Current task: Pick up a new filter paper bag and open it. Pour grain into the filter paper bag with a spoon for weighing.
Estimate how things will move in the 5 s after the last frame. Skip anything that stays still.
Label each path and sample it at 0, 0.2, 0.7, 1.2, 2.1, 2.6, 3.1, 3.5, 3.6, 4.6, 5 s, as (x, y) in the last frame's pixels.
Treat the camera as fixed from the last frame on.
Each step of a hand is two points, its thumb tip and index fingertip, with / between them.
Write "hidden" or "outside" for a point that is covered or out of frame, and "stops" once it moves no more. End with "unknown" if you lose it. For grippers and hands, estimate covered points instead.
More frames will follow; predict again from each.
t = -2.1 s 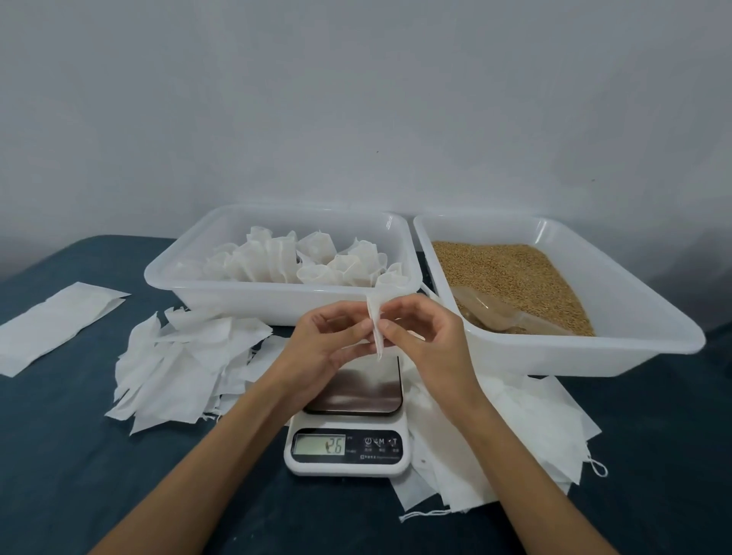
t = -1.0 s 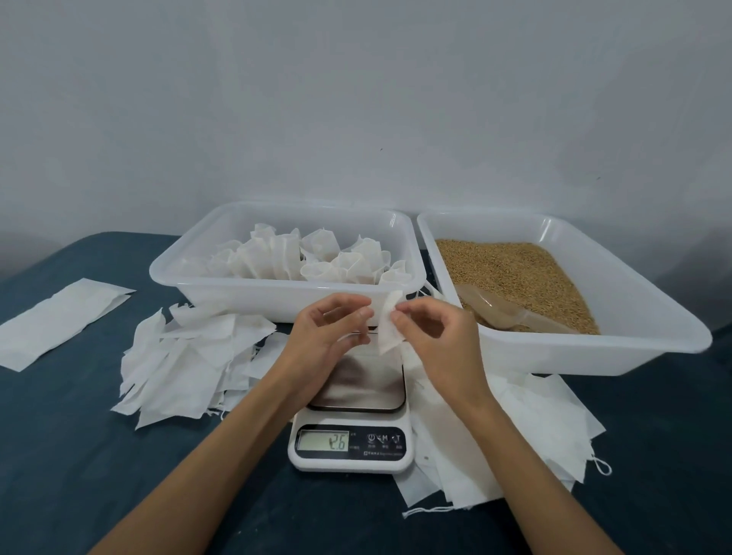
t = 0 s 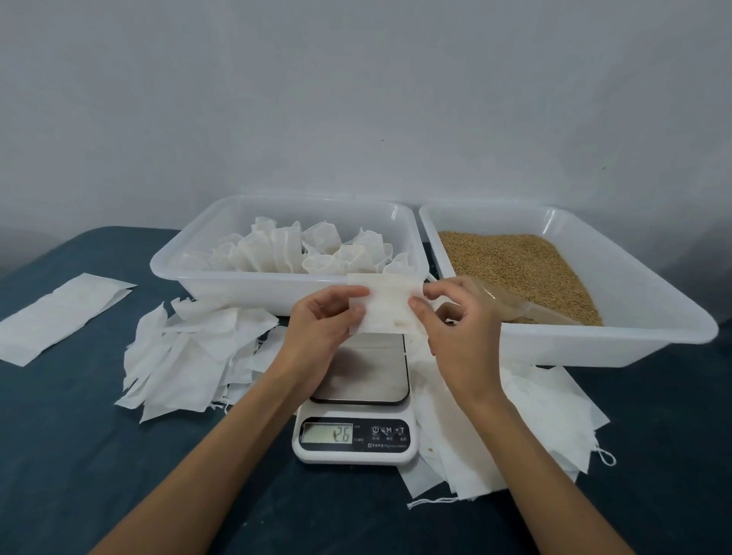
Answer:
white drawstring filter paper bag: (387, 303) (382, 303) (380, 300) (379, 305) (382, 323) (376, 338) (373, 324) (375, 315) (369, 317) (354, 306) (362, 312)
clear plastic scoop: (508, 304) (508, 304) (508, 304) (508, 304) (508, 304) (508, 304) (508, 304) (508, 301) (506, 300) (485, 269) (504, 267)
left hand: (364, 312)/(370, 295) (359, 310)/(367, 294) (354, 307)/(360, 290) (358, 309)/(365, 297) (371, 304)/(366, 286) (394, 353)/(405, 314) (409, 330)/(398, 318) (411, 318)/(397, 308) (405, 322)/(393, 316) (387, 310)/(374, 305) (399, 316)/(387, 308)
right hand: (412, 298)/(418, 294) (409, 295)/(411, 297) (411, 295)/(412, 297) (389, 305)/(391, 313) (405, 293)/(394, 315) (367, 259)/(373, 323) (345, 210)/(365, 299) (528, 325)/(556, 326) (529, 321)/(548, 320) (505, 274)/(513, 279) (521, 287)/(535, 296)

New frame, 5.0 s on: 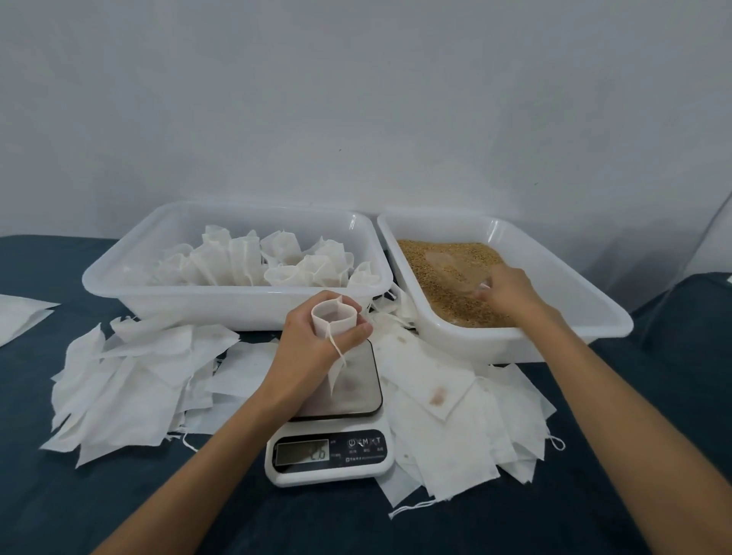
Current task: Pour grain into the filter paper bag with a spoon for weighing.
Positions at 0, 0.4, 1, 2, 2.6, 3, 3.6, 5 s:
clear plastic scoop: (460, 274) (450, 267) (400, 286) (387, 289) (386, 285) (381, 288) stops
left hand: (371, 326)/(359, 318) (368, 326)/(356, 320) (364, 322)/(353, 317) (367, 330)/(362, 310) (374, 336)/(364, 302) (371, 331)/(363, 302) (367, 328)/(359, 306) (364, 325)/(357, 306)
right hand: (475, 292)/(487, 300) (469, 283)/(481, 292) (441, 291)/(427, 270) (435, 276)/(415, 259) (434, 273)/(413, 251) (432, 274)/(413, 250) (428, 277)/(409, 255) (426, 275)/(408, 254)

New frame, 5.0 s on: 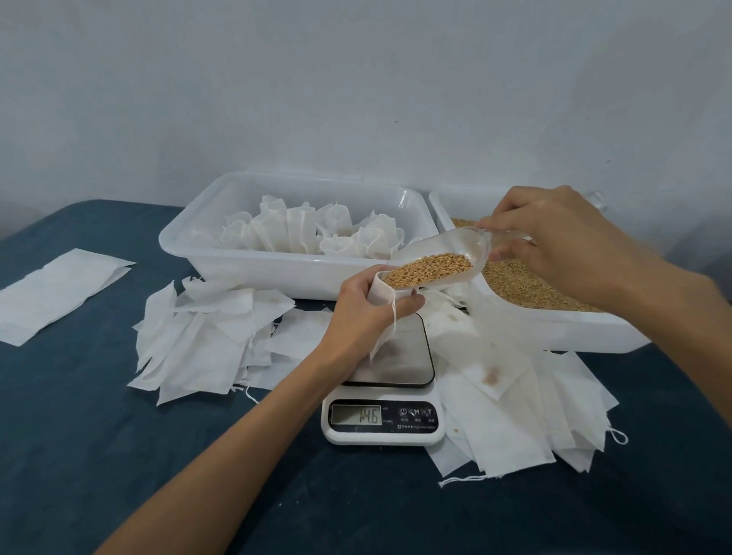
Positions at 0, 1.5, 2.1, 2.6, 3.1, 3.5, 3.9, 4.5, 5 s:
white drawstring filter paper bag: (387, 298) (384, 298) (384, 297) (383, 298) (383, 298) (383, 298) (383, 298) (384, 310) (379, 312)
clear plastic scoop: (441, 260) (441, 262) (440, 260) (439, 262) (439, 261) (439, 261) (438, 258) (454, 259) (515, 285)
right hand: (491, 251)/(472, 228) (492, 255)/(478, 233) (491, 249)/(477, 229) (489, 257)/(475, 235) (491, 254)/(477, 232) (492, 250)/(475, 230) (492, 243)/(472, 229) (495, 275)/(490, 260) (541, 301)/(553, 294)

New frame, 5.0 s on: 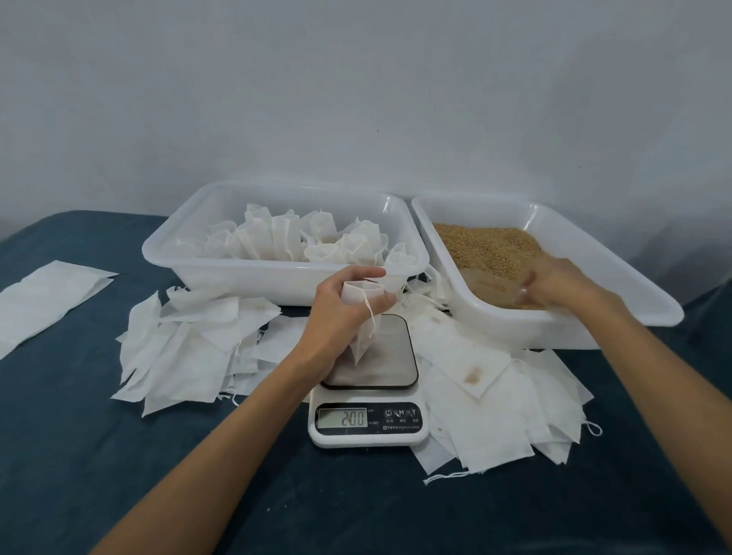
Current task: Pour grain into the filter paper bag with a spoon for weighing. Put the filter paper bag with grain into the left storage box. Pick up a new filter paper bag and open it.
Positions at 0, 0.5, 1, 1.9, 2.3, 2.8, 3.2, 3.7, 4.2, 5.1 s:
white drawstring filter paper bag: (363, 317) (373, 319) (352, 238) hidden hidden hidden hidden hidden hidden hidden
clear plastic scoop: (494, 287) (531, 295) stops
white filter paper bag with brown stain: (461, 354) (461, 354) (461, 354) (461, 354) (446, 314) (387, 293) (409, 290) (408, 304) (412, 303) (405, 290)
left hand: (397, 297)/(388, 274) (403, 308)/(398, 288) (358, 211)/(373, 217) (476, 368)/(473, 349) (440, 300)/(453, 315) (376, 290)/(383, 284) (425, 310)/(420, 306) (416, 297)/(412, 305) (412, 298)/(419, 304) (383, 279)/(398, 273)
right hand: (520, 301)/(531, 295) (445, 254)/(440, 257) (443, 267)/(436, 264) (507, 245)/(497, 244) (500, 247)/(489, 246) (413, 298)/(407, 301) (419, 296)/(414, 300) (420, 282)/(405, 284) (419, 278)/(415, 283) (430, 291)/(426, 270)

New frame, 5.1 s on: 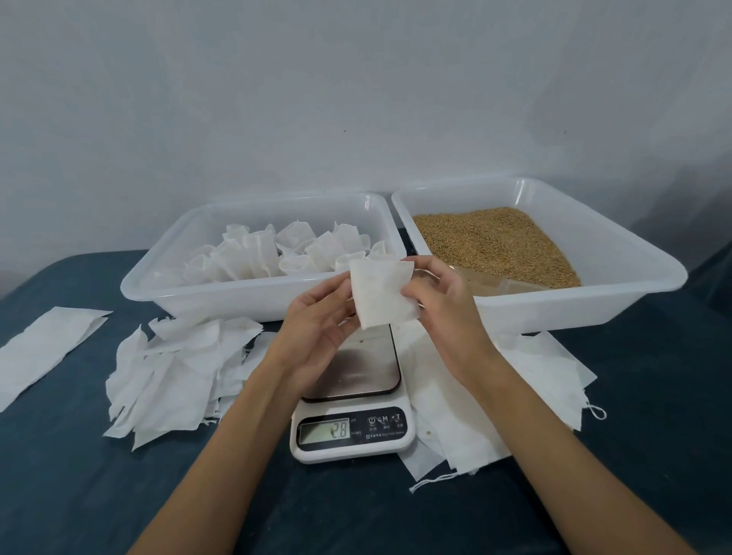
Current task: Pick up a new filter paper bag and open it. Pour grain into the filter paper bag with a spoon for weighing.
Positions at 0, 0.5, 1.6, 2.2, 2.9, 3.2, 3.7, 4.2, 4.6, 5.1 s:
clear plastic scoop: (487, 284) (487, 284) (487, 284) (487, 284) (487, 284) (487, 284) (487, 284) (487, 284) (484, 280) (512, 264)
white filter paper bag with brown stain: (382, 291) (363, 283) (373, 289) (371, 283) (370, 291) (373, 301) (395, 288) (322, 297) (348, 303) (351, 308)
left hand: (352, 284)/(367, 275) (326, 281)/(327, 280) (364, 297)/(361, 282) (354, 282)/(346, 268) (341, 284)/(343, 288) (348, 295)/(348, 283) (424, 294)/(417, 282) (345, 298)/(339, 293) (383, 307)/(366, 296) (381, 312)/(370, 293)
right hand: (402, 289)/(395, 268) (398, 295)/(395, 256) (387, 302)/(370, 304) (393, 274)/(394, 283) (385, 280)/(393, 309) (381, 278)/(421, 308) (373, 268)/(399, 295) (505, 240)/(509, 235) (518, 292)/(515, 287) (559, 267)/(562, 249)

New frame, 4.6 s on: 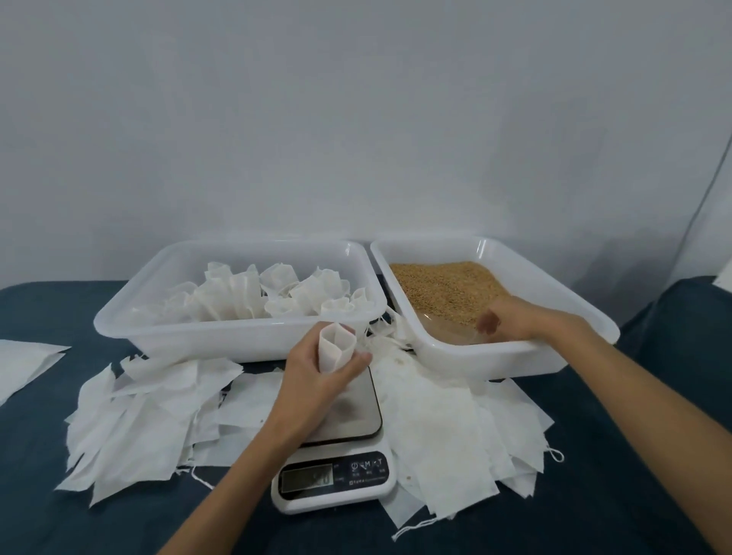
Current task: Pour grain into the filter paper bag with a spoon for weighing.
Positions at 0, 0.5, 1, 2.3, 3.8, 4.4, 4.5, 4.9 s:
clear plastic scoop: (457, 331) (480, 317) (434, 297) (375, 322) (362, 322) stops
white filter paper bag with brown stain: (336, 348) (338, 353) (319, 344) (333, 350) stops
left hand: (370, 353)/(354, 342) (368, 358)/(357, 339) (353, 345)/(339, 340) (360, 348)/(355, 335) stops
right hand: (484, 341)/(482, 336) (518, 320)/(520, 304) (459, 303)/(470, 301) (431, 314)/(413, 299) (430, 295)/(409, 291) (428, 301)/(406, 289) stops

